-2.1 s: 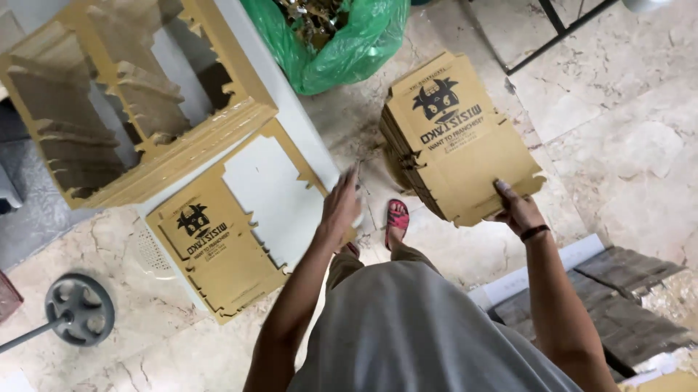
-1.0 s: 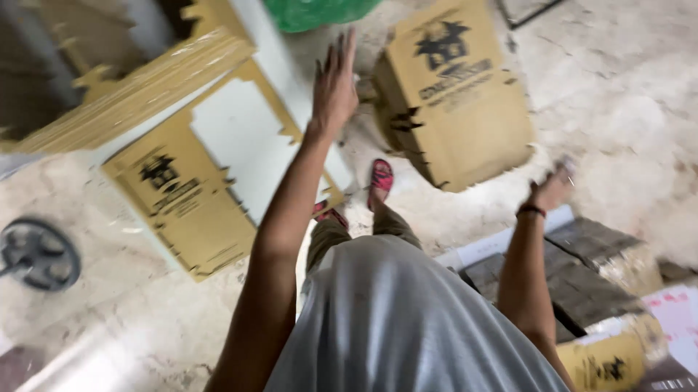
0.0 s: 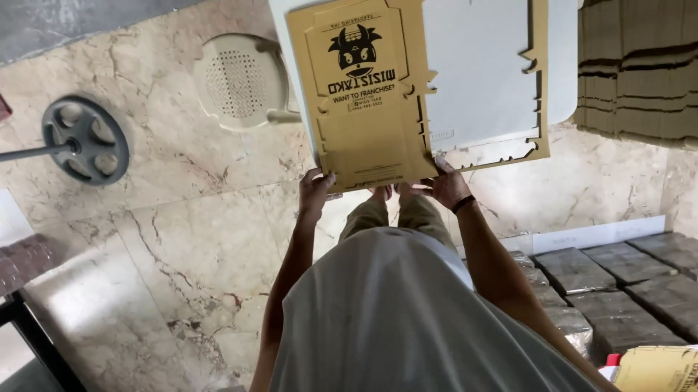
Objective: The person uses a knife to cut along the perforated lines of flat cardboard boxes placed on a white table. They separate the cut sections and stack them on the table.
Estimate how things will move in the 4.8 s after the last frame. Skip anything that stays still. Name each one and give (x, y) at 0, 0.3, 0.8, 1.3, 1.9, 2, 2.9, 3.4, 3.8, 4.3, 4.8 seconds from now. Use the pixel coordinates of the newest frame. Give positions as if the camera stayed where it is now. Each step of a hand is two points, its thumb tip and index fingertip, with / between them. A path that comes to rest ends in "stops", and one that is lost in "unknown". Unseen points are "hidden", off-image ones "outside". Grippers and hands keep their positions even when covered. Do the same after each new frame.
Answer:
die-cut cardboard frame with two windows: (420, 87) (420, 90) (419, 115) (422, 92) (414, 96) (412, 94) (414, 91) (422, 91) (414, 92) (421, 87) (418, 75)
thin pile of printed cardboard box blanks: (365, 96) (365, 95) (366, 110) (365, 84) (360, 87) (356, 86) (361, 89) (368, 91) (362, 91) (361, 88) (361, 85)
left hand: (335, 170)/(326, 167) (358, 150)/(327, 124) (412, 149)/(380, 103) (422, 148)/(426, 151) (417, 142)/(420, 151) (417, 148)/(421, 153) (393, 152)/(408, 107) (406, 155)/(412, 106) (391, 162)/(402, 111) (387, 159)/(401, 114) (363, 176)/(372, 157)
right hand: (432, 154)/(421, 150) (426, 155)/(423, 154) (423, 163)/(424, 169) (427, 157)/(428, 162) (419, 153)/(423, 158) (420, 156)/(423, 160) (419, 157)/(420, 173) (430, 153)/(419, 168) (405, 161)/(401, 183) (405, 160)/(395, 181) (431, 165)/(426, 140)

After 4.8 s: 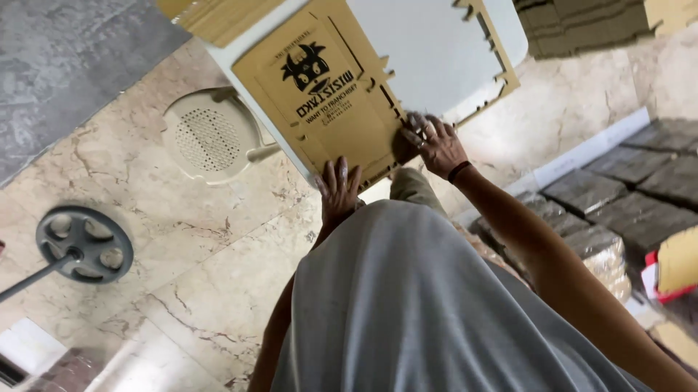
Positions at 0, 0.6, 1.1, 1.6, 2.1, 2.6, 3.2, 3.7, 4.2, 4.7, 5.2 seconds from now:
die-cut cardboard frame with two windows: (376, 76) (381, 75) (382, 73) (381, 78) (381, 86) (384, 87) (379, 92) (382, 92) (396, 54) outside outside
thin pile of printed cardboard box blanks: (329, 106) (327, 106) (328, 106) (332, 108) (332, 114) (340, 116) stops
left hand: (361, 184)/(363, 165) (366, 200)/(357, 187) (366, 191)/(359, 181) (348, 198)/(353, 187) (358, 197)/(355, 192) (357, 196)/(353, 198) (338, 207)/(343, 202) (348, 210)/(342, 215) (304, 175)/(305, 163) (195, 94)/(178, 67) (181, 81)/(171, 97)
right hand: (418, 152)/(406, 131) (425, 156)/(416, 137) (422, 151)/(420, 139) (421, 153)/(422, 144) (428, 154)/(428, 146) (425, 161)/(427, 157) (440, 143)/(434, 138) (504, 102)/(514, 98) outside outside outside

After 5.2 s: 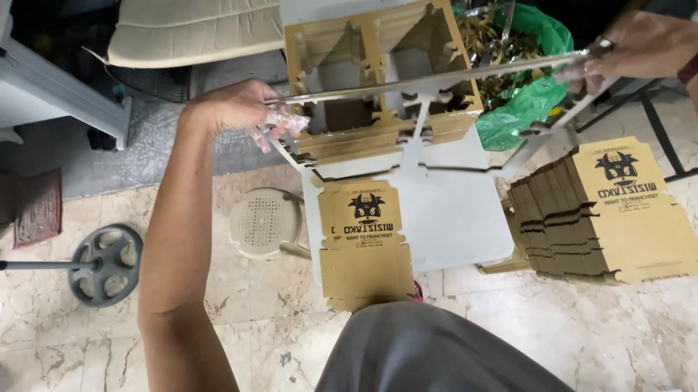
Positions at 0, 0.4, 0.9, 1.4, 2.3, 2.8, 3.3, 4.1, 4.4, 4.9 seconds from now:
die-cut cardboard frame with two windows: (421, 114) (430, 164) (398, 176) (398, 226) (401, 228) (401, 225) (402, 226) (402, 224) (402, 219) (408, 208)
left hand: (290, 133)/(283, 136) (289, 169)/(286, 179) (286, 171)/(297, 156) (343, 304)/(335, 301) (321, 258)/(328, 232) (320, 256)/(326, 234) (319, 250)/(326, 234) (327, 244)/(332, 230) (315, 240)/(323, 227) (300, 233)/(317, 220)
right hand: (566, 77)/(590, 96) (581, 163)/(604, 187) (532, 141)/(544, 151) (486, 276)/(491, 273) (482, 285)/(484, 274) (480, 250)/(495, 235) (480, 220)/(471, 204) (478, 219)/(479, 207) (490, 212)/(484, 206) (512, 194)/(498, 186)

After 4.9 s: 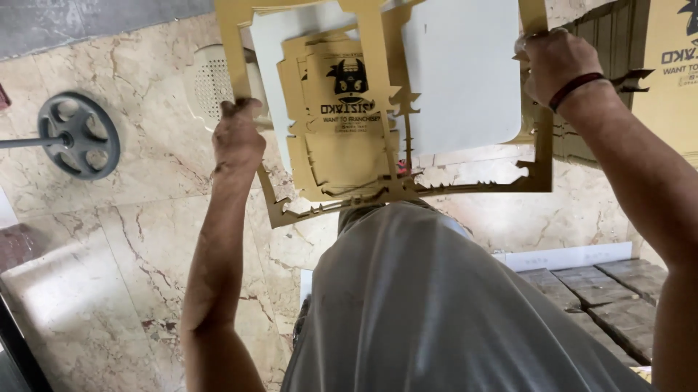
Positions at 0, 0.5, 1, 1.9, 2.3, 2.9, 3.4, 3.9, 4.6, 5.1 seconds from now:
die-cut cardboard frame with two windows: (387, 96) (411, 98) (413, 101) (415, 102) (414, 103) (412, 102) (413, 100) stops
left hand: (246, 134)/(265, 114) (313, 129)/(321, 106) (319, 135)/(323, 114) (320, 141)/(308, 122) (313, 146)/(313, 132) (313, 135)/(325, 112) (301, 112)/(309, 82) (319, 120)/(326, 111) (317, 137)/(318, 96) (320, 138)/(314, 93)
right hand: (536, 73)/(520, 59) (514, 93)/(502, 80) (520, 98)/(500, 76) (518, 97)/(505, 76) (516, 98)/(506, 76) (515, 96)/(509, 80) (545, 101)/(528, 90) (526, 104)/(520, 88) (529, 107)/(514, 87) (529, 106)/(514, 85)

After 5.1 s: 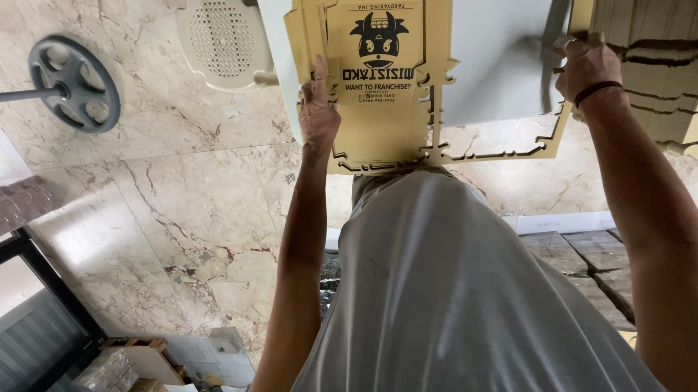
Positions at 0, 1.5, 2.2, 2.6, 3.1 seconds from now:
left hand: (328, 108)/(320, 57) (334, 86)/(315, 84) (329, 97)/(321, 88) (329, 90)/(321, 86) (311, 97)/(313, 91)

